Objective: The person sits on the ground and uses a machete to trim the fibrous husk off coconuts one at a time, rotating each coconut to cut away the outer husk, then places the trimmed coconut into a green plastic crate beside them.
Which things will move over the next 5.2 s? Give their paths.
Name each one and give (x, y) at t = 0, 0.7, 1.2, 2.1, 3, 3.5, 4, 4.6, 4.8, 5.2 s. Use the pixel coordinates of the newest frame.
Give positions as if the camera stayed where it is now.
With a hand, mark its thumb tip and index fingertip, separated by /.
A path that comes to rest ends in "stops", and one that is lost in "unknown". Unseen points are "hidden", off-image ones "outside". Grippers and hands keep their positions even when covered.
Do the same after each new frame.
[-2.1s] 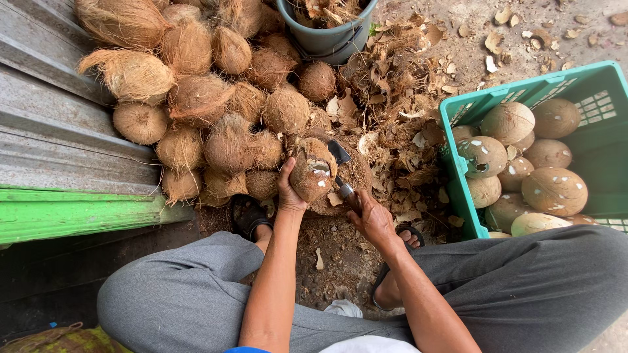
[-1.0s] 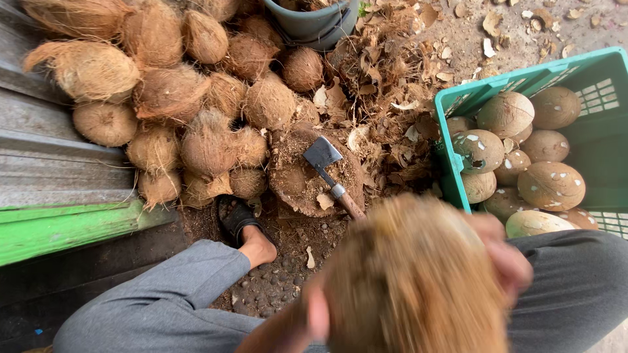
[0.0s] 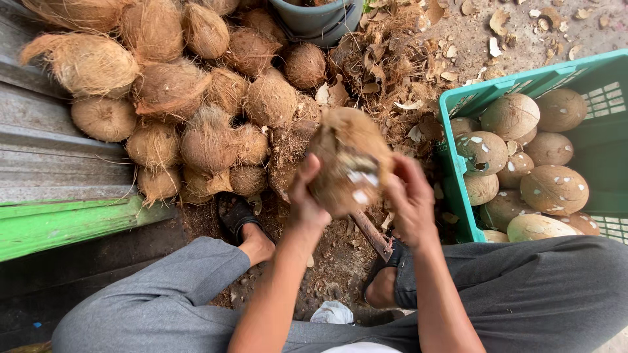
cracked coconut with white patches: (348, 162) (301, 161) (345, 150) outside outside hidden hidden hidden hidden hidden
wooden-handled machete: (361, 220) (340, 190) (346, 183) (357, 172) (326, 215) (357, 182) (340, 211) (337, 206) (343, 192) (378, 170)
round light-brown fibrous coconut: (270, 101) (270, 101) (270, 101) (270, 101) (270, 101) (270, 101) (277, 108) (269, 91) (282, 109) (311, 158)
left hand: (312, 164)/(338, 141) (274, 157)/(297, 141) (300, 155)/(342, 120) outside outside (236, 100)/(215, 88) (290, 135)/(277, 84) (285, 93)/(249, 73) (290, 101)/(252, 91) (325, 145)/(285, 131)
right hand: (381, 179)/(383, 158) (347, 202)/(354, 183) (345, 204)/(347, 176) (372, 179)/(375, 154) (331, 224)/(332, 211) (351, 203)/(360, 188) (347, 240)/(353, 215) (339, 233)/(348, 207) (338, 220)/(344, 205) (367, 187)/(373, 169)

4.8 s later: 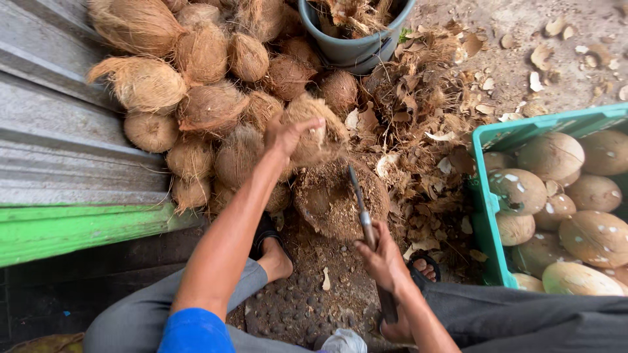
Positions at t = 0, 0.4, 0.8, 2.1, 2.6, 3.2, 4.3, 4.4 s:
wooden-handled machete: (365, 218) (402, 193) (387, 210) (412, 202) (371, 212) (386, 184) (375, 182) (375, 182)
round light-brown fibrous coconut: (311, 130) (335, 180) (334, 176) (340, 183) (333, 180) (318, 184) (326, 181) (325, 181)
piece of coconut husk: hidden hidden hidden hidden hidden (361, 184) (420, 290) (426, 235)
left hand: (320, 123)/(284, 111) (350, 168)/(312, 151) (331, 154)/(317, 157) (343, 165)/(317, 155) (324, 162)/(314, 164) (301, 160)/(292, 165) (339, 167)/(309, 155) (350, 181)/(309, 154)
right hand: (358, 245)/(365, 229) (390, 215)/(398, 197) (378, 220)/(372, 221) (389, 209)/(391, 227) (365, 232)/(370, 237) (387, 207)/(395, 194) (399, 293)/(391, 285) (397, 238)/(396, 235)

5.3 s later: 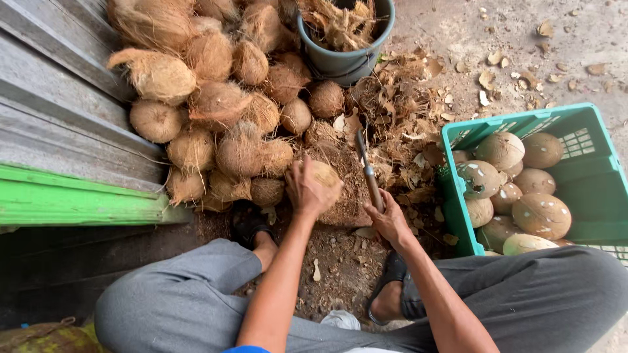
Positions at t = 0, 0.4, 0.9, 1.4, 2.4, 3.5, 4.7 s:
wooden-handled machete: (369, 172) (391, 162) (370, 190) (366, 191) (351, 205) (373, 196) (351, 202)
round light-brown fibrous coconut: (318, 183) (306, 184) stops
left hand: (339, 184)/(307, 158) (305, 171)/(292, 165) (296, 166)/(286, 168) (294, 165)/(283, 168) (290, 158)/(291, 170) (295, 153)/(290, 164) (293, 158)/(294, 173)
right hand: (365, 205)/(374, 193) (379, 195)/(384, 189) (358, 215)/(363, 220) (357, 219)/(358, 222) (342, 220)/(352, 229) (354, 211)/(359, 220) (348, 220)/(355, 224)

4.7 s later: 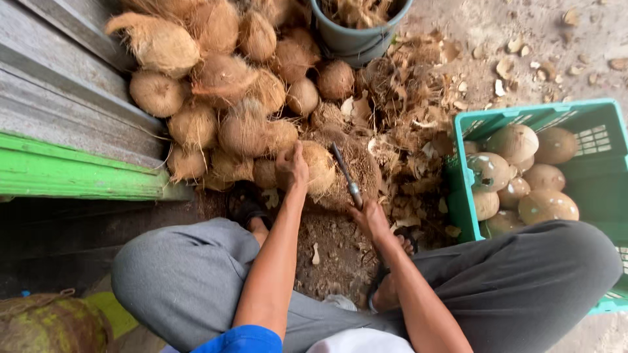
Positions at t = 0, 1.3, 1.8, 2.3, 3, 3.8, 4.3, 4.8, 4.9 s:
wooden-handled machete: (353, 188) (350, 192) (350, 187) (351, 195) (364, 186) (355, 185) (349, 189) (356, 184) (371, 175)
left hand: (297, 140)/(297, 156) (296, 141)/(298, 149) (300, 142)/(302, 157) (299, 145)/(298, 156) (292, 142)/(297, 157) (297, 142)/(301, 149) (311, 145)/(293, 146) (314, 153)/(298, 148) (304, 146)/(301, 153)
right hand: (350, 206)/(356, 210) (341, 203)/(345, 212) (345, 199)/(348, 211) (341, 206)/(345, 208) (348, 202)/(358, 216) (342, 197)/(350, 210) (345, 204)/(354, 219) (348, 198)/(357, 210) (357, 193)/(364, 207)

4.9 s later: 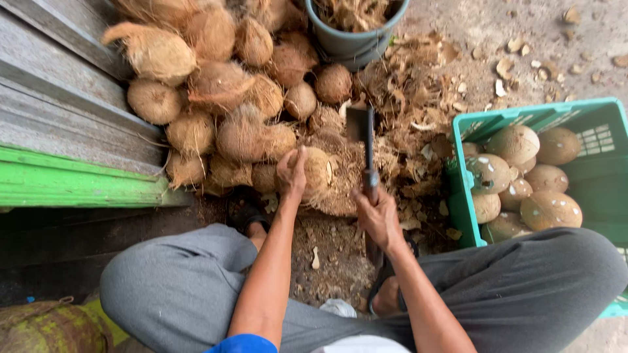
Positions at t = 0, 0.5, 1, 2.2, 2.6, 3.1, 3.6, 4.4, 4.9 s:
wooden-handled machete: (370, 178) (379, 185) (352, 190) (349, 196) (350, 195) (355, 189) (351, 191) (350, 192) (358, 192)
right hand: (357, 196)/(363, 210) (357, 195)/(361, 212) (346, 201)/(345, 210) (342, 209)/(349, 221) (346, 205)/(349, 218) (346, 205)/(351, 214) (344, 208)/(353, 216) (342, 207)/(347, 219) (348, 206)/(350, 214)

